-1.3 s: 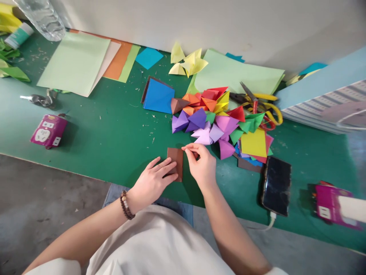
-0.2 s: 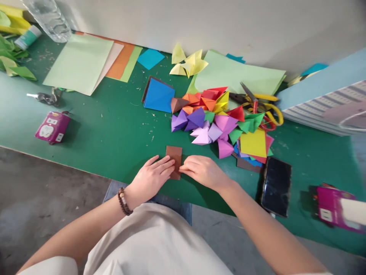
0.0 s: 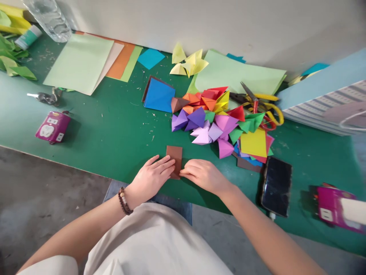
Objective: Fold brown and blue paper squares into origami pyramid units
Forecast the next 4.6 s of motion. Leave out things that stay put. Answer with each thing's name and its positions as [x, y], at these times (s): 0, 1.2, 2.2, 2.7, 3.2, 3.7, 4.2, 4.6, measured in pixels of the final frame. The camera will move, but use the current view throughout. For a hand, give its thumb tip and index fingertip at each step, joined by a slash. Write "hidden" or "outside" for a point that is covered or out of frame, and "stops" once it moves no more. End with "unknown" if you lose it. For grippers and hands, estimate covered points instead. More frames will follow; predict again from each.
brown paper square: [174, 162] [175, 161] [174, 162] [176, 166] [186, 177] [180, 182] [178, 174] [174, 177]
left hand: [170, 174]/[176, 169] [170, 175]/[176, 169] [169, 175]/[175, 169] [162, 175]/[172, 173] [174, 176]/[183, 167] [174, 183]/[184, 175] [164, 181]/[167, 182] [167, 191]/[167, 180]
right hand: [181, 174]/[181, 176] [184, 176]/[183, 177] [186, 148]/[186, 149] [186, 158]/[185, 152] [197, 183]/[192, 170] [191, 186]/[183, 176] [195, 183]/[191, 183] [195, 184]/[189, 184]

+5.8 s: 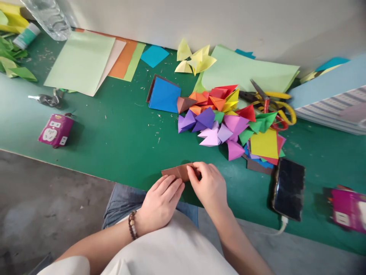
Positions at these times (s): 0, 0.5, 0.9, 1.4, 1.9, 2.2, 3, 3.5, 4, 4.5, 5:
brown paper square: [180, 173] [179, 173] [179, 172] [180, 172] [181, 172] [183, 173] [181, 162] stops
left hand: [177, 195]/[186, 185] [177, 195]/[183, 188] [177, 195]/[183, 183] [179, 194]/[180, 182] [178, 194]/[180, 182] [180, 195]/[181, 182] [194, 190]/[185, 173] [192, 189]/[185, 169] [191, 189]/[184, 170] [192, 188]/[184, 172] [180, 180]/[184, 171]
right hand: [190, 167]/[191, 170] [190, 167]/[190, 170] [190, 167]/[190, 169] [189, 167]/[191, 169] [189, 166]/[192, 160] [195, 175]/[202, 166] [193, 159]/[191, 152] [192, 169]/[193, 168] [195, 155]/[197, 158] [195, 153]/[195, 152] [190, 169]/[189, 172]

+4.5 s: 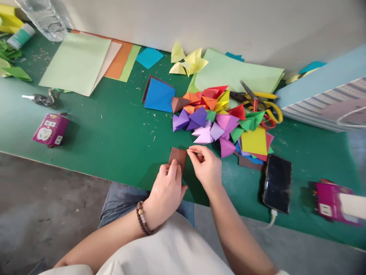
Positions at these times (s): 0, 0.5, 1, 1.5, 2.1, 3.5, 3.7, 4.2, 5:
brown paper square: [177, 160] [177, 160] [177, 161] [176, 160] [178, 158] [204, 165] stops
black smartphone: [277, 183] [277, 183] [277, 183] [277, 183] [283, 168] [277, 175] stops
left hand: [186, 185]/[179, 170] [174, 177]/[179, 169] [174, 178]/[179, 171] [177, 178]/[180, 167] [179, 173]/[183, 163] [197, 180]/[208, 173] stops
right hand: [189, 151]/[189, 150] [184, 167]/[183, 169] [182, 182]/[181, 185] [190, 177]/[188, 173] [266, 170]/[295, 169] [291, 190]/[287, 195] [278, 188]/[287, 196] [274, 188]/[288, 197] [291, 181]/[293, 198]

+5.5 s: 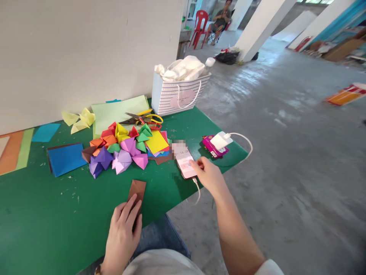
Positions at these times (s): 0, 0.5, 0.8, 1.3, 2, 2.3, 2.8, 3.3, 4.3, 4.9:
brown paper square: [136, 194] [134, 195] [133, 195] [113, 209] [96, 213] [96, 212] [96, 214] [98, 213] [101, 210] [102, 208]
left hand: [137, 215]/[142, 202] [131, 217]/[139, 204] [130, 217]/[139, 205] [109, 223]/[114, 222] [93, 225]/[95, 222] [89, 228]/[92, 226] [92, 227]/[96, 219] [97, 225]/[99, 220] [102, 225]/[103, 212] [98, 226]/[102, 213]
right hand: [188, 163]/[195, 170] [142, 190]/[142, 191] [141, 192]/[141, 193] [124, 206]/[118, 197] [106, 227]/[107, 216] [111, 217]/[104, 216] [110, 217]/[106, 219] [114, 211]/[108, 216] [116, 208]/[109, 214] [118, 205]/[110, 211]

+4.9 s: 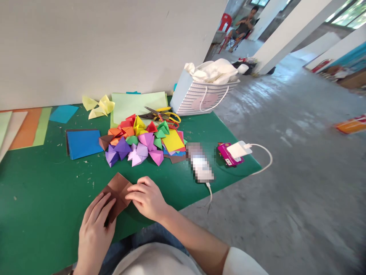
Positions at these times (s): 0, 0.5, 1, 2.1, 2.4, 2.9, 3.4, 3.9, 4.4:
brown paper square: [117, 195] [117, 195] [117, 195] [118, 196] [119, 197] [123, 197] [125, 205] [129, 209] [130, 211]
left hand: [111, 211]/[117, 200] [111, 211]/[116, 200] [110, 211]/[116, 200] [113, 211]/[119, 197] [116, 210]/[119, 196] [123, 215]/[123, 200] [128, 227]/[123, 211] [126, 230]/[127, 216] [128, 233]/[122, 218]
right hand: [133, 194]/[125, 199] [133, 195]/[125, 198] [133, 194]/[125, 199] [133, 195]/[126, 200] [132, 197]/[126, 202] [136, 206]/[130, 208] [141, 213]/[131, 216] [140, 211]/[133, 212] [144, 204]/[135, 210]

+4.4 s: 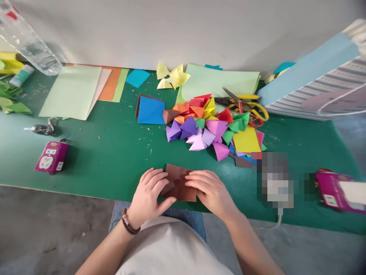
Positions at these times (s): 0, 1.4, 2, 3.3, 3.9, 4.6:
brown paper square: [180, 183] [178, 173] [177, 170] [176, 169] [178, 170] [178, 166]
left hand: [176, 199]/[172, 185] [163, 186]/[175, 183] [167, 191]/[174, 188] [169, 191]/[179, 184] [169, 191]/[178, 184] [168, 186]/[180, 179]
right hand: [194, 183]/[184, 184] [190, 191]/[182, 189] [181, 178]/[187, 182] [180, 175]/[186, 180] [186, 178]/[185, 179] [181, 180]/[182, 185]

